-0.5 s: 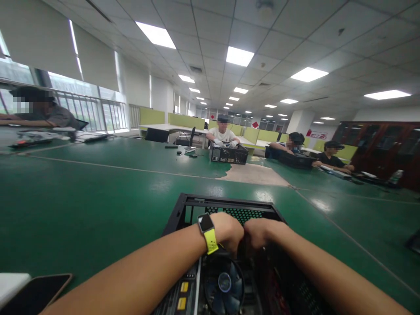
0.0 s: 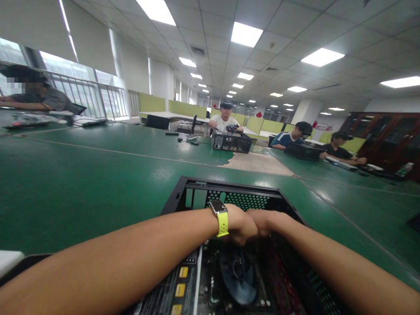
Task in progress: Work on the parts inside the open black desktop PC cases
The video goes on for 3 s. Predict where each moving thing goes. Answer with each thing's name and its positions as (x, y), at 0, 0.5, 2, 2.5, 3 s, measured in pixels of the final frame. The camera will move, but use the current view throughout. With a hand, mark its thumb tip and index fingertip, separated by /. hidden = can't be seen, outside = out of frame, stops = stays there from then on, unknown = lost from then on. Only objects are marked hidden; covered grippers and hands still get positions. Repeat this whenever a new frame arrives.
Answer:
open black desktop PC case: (236, 254) (236, 254) (236, 254) (231, 209) (228, 188)

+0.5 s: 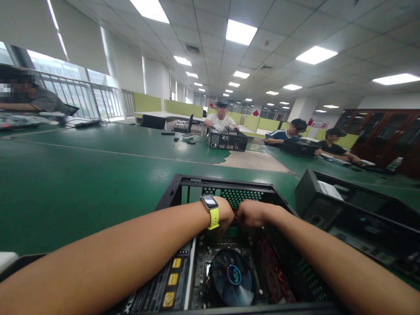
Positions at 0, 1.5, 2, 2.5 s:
open black desktop PC case: (230, 249) (230, 249) (226, 205) (224, 185)
right hand: (246, 231)/(242, 229) (246, 249)/(239, 232) unknown

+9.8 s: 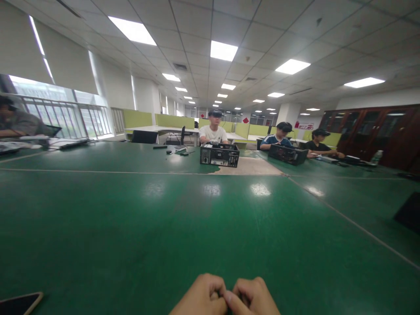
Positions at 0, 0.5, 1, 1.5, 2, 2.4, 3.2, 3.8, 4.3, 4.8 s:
open black desktop PC case: hidden hidden hidden hidden (384, 216) (384, 216) (304, 213) (254, 239) (242, 250) (242, 250)
left hand: (232, 302)/(223, 310) (209, 255)/(207, 266) (133, 214)/(138, 227) (177, 225)/(166, 241) (190, 243)/(173, 259) (191, 244)/(174, 258) (187, 244)/(172, 259) (228, 162)/(215, 172) (237, 228)/(235, 221) (233, 239)/(231, 237)

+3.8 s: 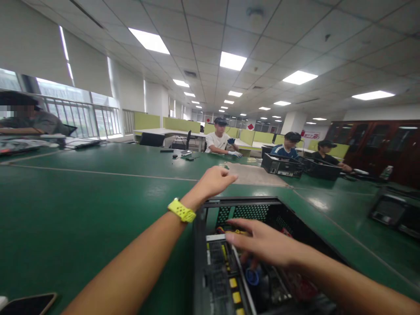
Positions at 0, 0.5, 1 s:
open black desktop PC case: (262, 261) (246, 266) (246, 266)
left hand: (237, 178)/(224, 187) (242, 242)/(239, 234) (237, 254)/(235, 252)
right hand: (229, 237)/(228, 225) (252, 240)/(254, 236) (251, 236)/(256, 236)

